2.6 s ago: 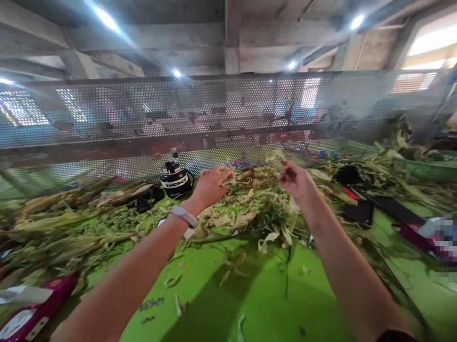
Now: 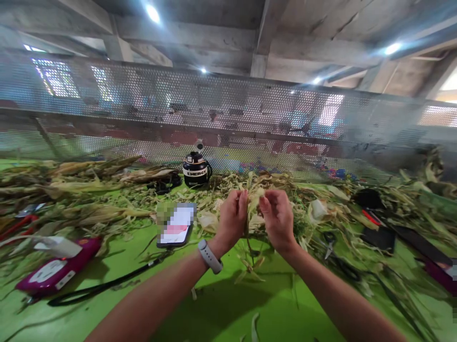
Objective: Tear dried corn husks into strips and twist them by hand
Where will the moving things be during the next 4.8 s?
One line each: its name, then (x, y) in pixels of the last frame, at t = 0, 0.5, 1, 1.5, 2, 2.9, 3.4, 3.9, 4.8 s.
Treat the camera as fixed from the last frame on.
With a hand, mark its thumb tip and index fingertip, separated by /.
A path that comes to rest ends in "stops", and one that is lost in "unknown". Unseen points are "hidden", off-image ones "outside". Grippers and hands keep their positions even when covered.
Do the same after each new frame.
pale dried corn husk strip: (253, 200) (273, 193) (270, 191) (268, 190) (254, 211) (239, 228) (226, 254) (218, 258) (217, 258)
black-handled scissors: (329, 246) (329, 246) (329, 246) (329, 246) (329, 246) (329, 246) (329, 246) (332, 251) (342, 222)
left hand: (245, 194)/(245, 205) (225, 184)/(224, 193) (213, 173)/(214, 177) (262, 185)/(262, 197) (245, 220)/(244, 230) (222, 215)/(233, 221) (238, 237)/(235, 236) stops
right hand: (261, 199)/(261, 199) (279, 194)/(278, 208) unknown

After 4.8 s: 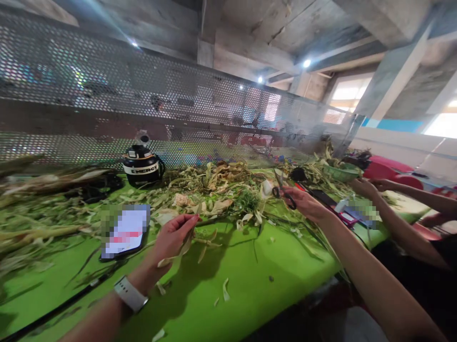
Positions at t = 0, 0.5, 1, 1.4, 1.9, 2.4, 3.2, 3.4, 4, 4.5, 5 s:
pale dried corn husk strip: (184, 246) (184, 242) (183, 243) (197, 256) (181, 262) (177, 249) (181, 251) (181, 251) (179, 254) (178, 248) (175, 240)
black-handled scissors: (281, 189) (241, 204) (229, 208) (221, 213) (228, 203) (219, 217) (219, 218) (219, 216) (220, 220) (223, 217) (222, 213)
left hand: (202, 218)/(198, 221) (199, 213)/(197, 220) (199, 214)/(196, 221) (213, 228)/(210, 232) (211, 222)/(206, 231) (191, 213)/(191, 217) (195, 217)/(194, 222) (195, 217)/(195, 222) (194, 219)/(194, 225) (196, 216)/(193, 221) (196, 214)/(191, 219)
right hand: (287, 200)/(281, 195) (244, 212)/(242, 210) (225, 221)/(226, 214) (219, 225)/(221, 218) (225, 216)/(222, 213) (225, 226)/(230, 221) (221, 227)/(228, 223) (223, 226)/(229, 223) (217, 229)/(226, 231) (219, 223)/(229, 224) (222, 217)/(230, 223)

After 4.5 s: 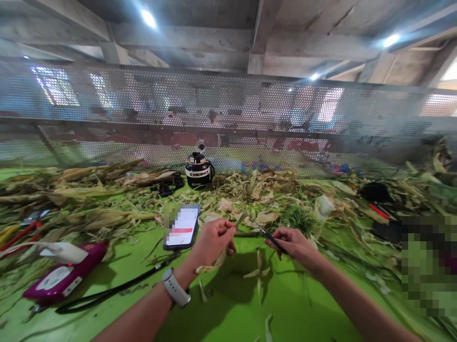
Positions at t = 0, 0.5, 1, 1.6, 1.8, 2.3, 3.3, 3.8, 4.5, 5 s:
pale dried corn husk strip: (220, 258) (218, 250) (216, 248) (221, 221) (227, 225) (253, 228) (242, 274) (249, 243) (232, 230) (235, 231)
black-handled scissors: (268, 237) (267, 231) (272, 224) (274, 228) (283, 222) (289, 220) (281, 221) (281, 219) (266, 242) (264, 242)
left hand: (239, 228)/(236, 233) (240, 227)/(235, 230) (240, 226)/(234, 229) (230, 213)/(222, 214) (233, 215)/(225, 218) (243, 226)/(233, 230) (258, 251)/(256, 250) (253, 241)/(251, 254) (239, 225)/(236, 237) (243, 228)/(240, 238)
right hand: (263, 243)/(274, 246) (267, 236)/(275, 245) (273, 229)/(280, 240) (271, 235)/(265, 233) (270, 231)/(275, 224) (276, 227)/(287, 220) (274, 234)/(275, 229) (275, 232)/(274, 225) (263, 259)/(273, 255) (261, 258)/(275, 256)

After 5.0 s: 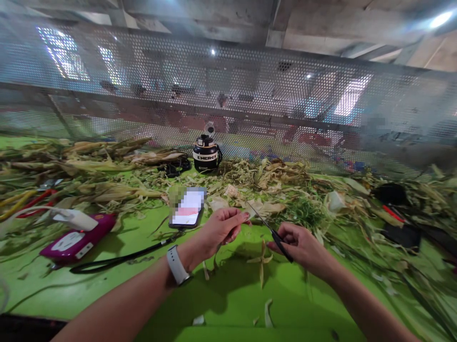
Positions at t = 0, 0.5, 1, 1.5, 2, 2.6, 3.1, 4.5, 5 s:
pale dried corn husk strip: (241, 218) (223, 226) (236, 233) (243, 239) (242, 241) (238, 224) (237, 212) (239, 208) (246, 235)
black-handled scissors: (272, 232) (282, 219) (260, 200) stops
left hand: (251, 215)/(247, 225) (240, 202)/(241, 205) (241, 203)/(242, 211) (245, 209)/(245, 216) (244, 210)/(246, 213) (241, 202)/(238, 210) (240, 203)/(240, 211) (247, 214)/(239, 223) (252, 242)/(243, 244)
right hand: (266, 246)/(280, 246) (275, 225)/(277, 225) (262, 197)/(267, 208) (240, 222)/(248, 232) (241, 225)/(248, 238) (240, 250)/(239, 246) (239, 239)/(239, 237) (247, 233)/(241, 234) (254, 215)/(256, 202)

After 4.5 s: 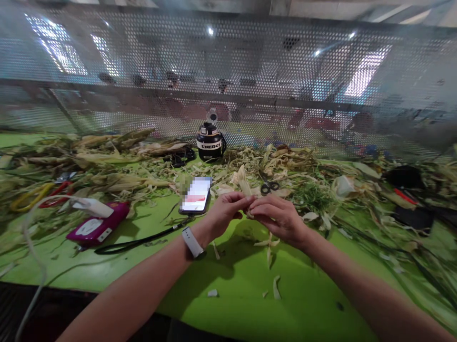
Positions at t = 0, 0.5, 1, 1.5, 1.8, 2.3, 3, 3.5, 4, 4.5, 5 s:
pale dried corn husk strip: (246, 193) (254, 219) (266, 206) (239, 173) (243, 173) (246, 171) (250, 171) (242, 171) (247, 171) (250, 183) (245, 175)
left hand: (254, 199)/(247, 208) (260, 225)/(251, 227) (250, 226)/(251, 229) (250, 200)/(248, 202) (254, 201)/(248, 209) (254, 198)/(254, 202) (256, 204)/(255, 200) (252, 203)/(251, 199) (254, 205)/(253, 202) stops
right hand: (254, 216)/(249, 218) (262, 199)/(263, 187) (275, 184)/(272, 185) (255, 211)/(256, 199) (255, 208)/(254, 209) (256, 201)/(259, 202) (259, 198)/(258, 193) (260, 203)/(256, 200) (267, 206)/(257, 204) (262, 205)/(258, 203) (264, 207)/(257, 206)

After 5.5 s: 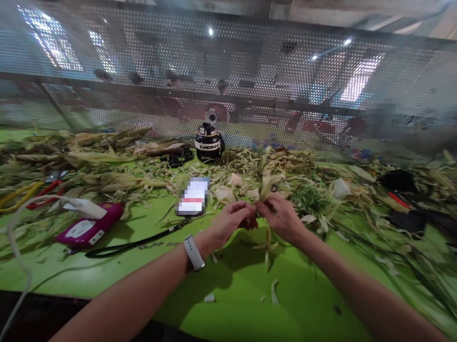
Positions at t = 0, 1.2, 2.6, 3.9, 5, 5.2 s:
pale dried corn husk strip: (265, 188) (262, 186) (259, 188) (272, 182) stops
left hand: (258, 212)/(257, 215) (266, 221)/(259, 222) (268, 226)/(262, 213) (267, 230)/(263, 207) (263, 217)/(261, 215) (263, 217)/(260, 216)
right hand: (257, 202)/(262, 212) (257, 202)/(261, 215) (259, 201)/(262, 214) (267, 190)/(272, 204) (265, 192)/(270, 207) (264, 193)/(269, 208)

